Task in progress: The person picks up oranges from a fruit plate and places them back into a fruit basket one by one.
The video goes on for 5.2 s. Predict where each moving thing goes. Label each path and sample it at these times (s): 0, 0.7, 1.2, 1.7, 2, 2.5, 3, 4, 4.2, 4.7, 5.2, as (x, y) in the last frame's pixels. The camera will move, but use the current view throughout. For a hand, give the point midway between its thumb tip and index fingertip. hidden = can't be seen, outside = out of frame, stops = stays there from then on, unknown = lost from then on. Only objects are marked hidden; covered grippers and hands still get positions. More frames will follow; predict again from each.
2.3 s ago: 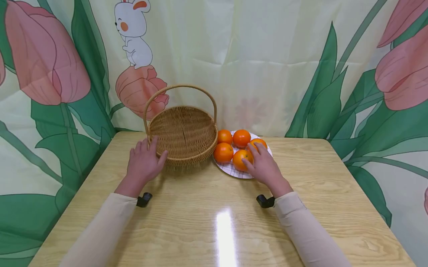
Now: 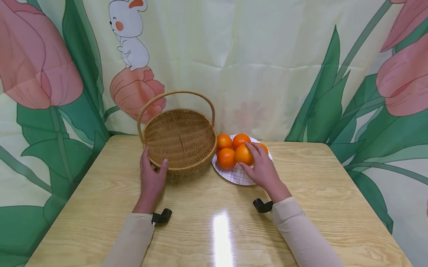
orange: (244, 154) (236, 147) (223, 144) (207, 144) (203, 146) (196, 149) (191, 153) (173, 157) stops
right hand: (245, 154) (237, 146) (224, 142) (208, 142) (203, 144) (196, 148) (192, 152) (194, 152) (198, 151) (210, 152) (219, 155)

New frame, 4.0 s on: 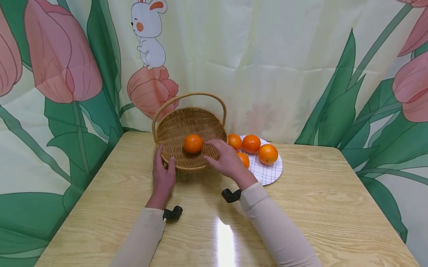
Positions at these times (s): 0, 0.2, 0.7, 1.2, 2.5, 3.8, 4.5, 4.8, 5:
large reddish orange: (241, 162) (241, 162) (241, 162) (241, 162) (238, 161) (237, 157) (236, 154) stops
right hand: (207, 151) (211, 149) (222, 151) (230, 155) (236, 161) (236, 157) (236, 153) stops

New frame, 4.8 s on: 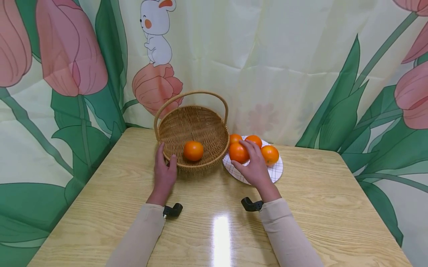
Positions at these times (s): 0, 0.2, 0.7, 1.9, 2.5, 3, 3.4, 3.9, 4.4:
large reddish orange: (239, 152) (238, 152) (237, 151) (232, 147) (221, 145) (214, 146) (215, 146) (213, 147) (210, 148)
right hand: (238, 152) (237, 151) (235, 150) (231, 147) (219, 145) (213, 145) (213, 146) (212, 148) (207, 148)

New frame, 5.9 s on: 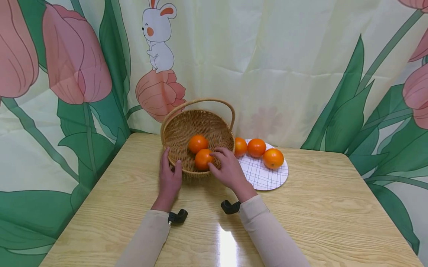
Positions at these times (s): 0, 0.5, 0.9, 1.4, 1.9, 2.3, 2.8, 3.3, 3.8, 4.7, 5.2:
orange: (274, 159) (274, 159) (274, 159) (274, 159) (274, 159) (274, 159) (273, 156) (272, 157) (273, 157) (268, 150) (259, 149)
right hand: (211, 160) (218, 159) (231, 157) (247, 154) (258, 153) (267, 151) (272, 151) (272, 154) (274, 155) (268, 148) (259, 147)

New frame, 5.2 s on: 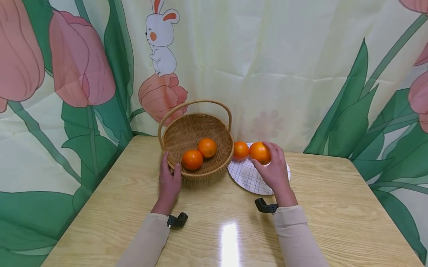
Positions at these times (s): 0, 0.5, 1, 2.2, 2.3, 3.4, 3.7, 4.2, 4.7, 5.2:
orange: (260, 153) (249, 147) (232, 145) (213, 152) (212, 152) (211, 158) stops
right hand: (260, 151) (249, 146) (232, 145) (211, 152) (210, 152) (208, 158) (209, 160) (211, 160) (217, 158) (226, 150)

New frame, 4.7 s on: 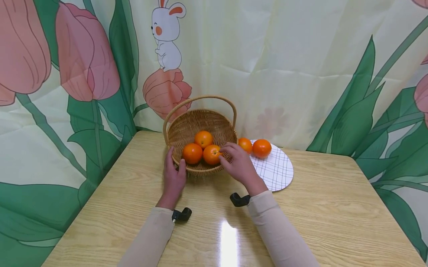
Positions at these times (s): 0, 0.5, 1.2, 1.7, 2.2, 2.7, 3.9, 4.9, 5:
right hand: (222, 155) (231, 147) (245, 143) (251, 141) (254, 141) (256, 144) (256, 147) (262, 151) (262, 151)

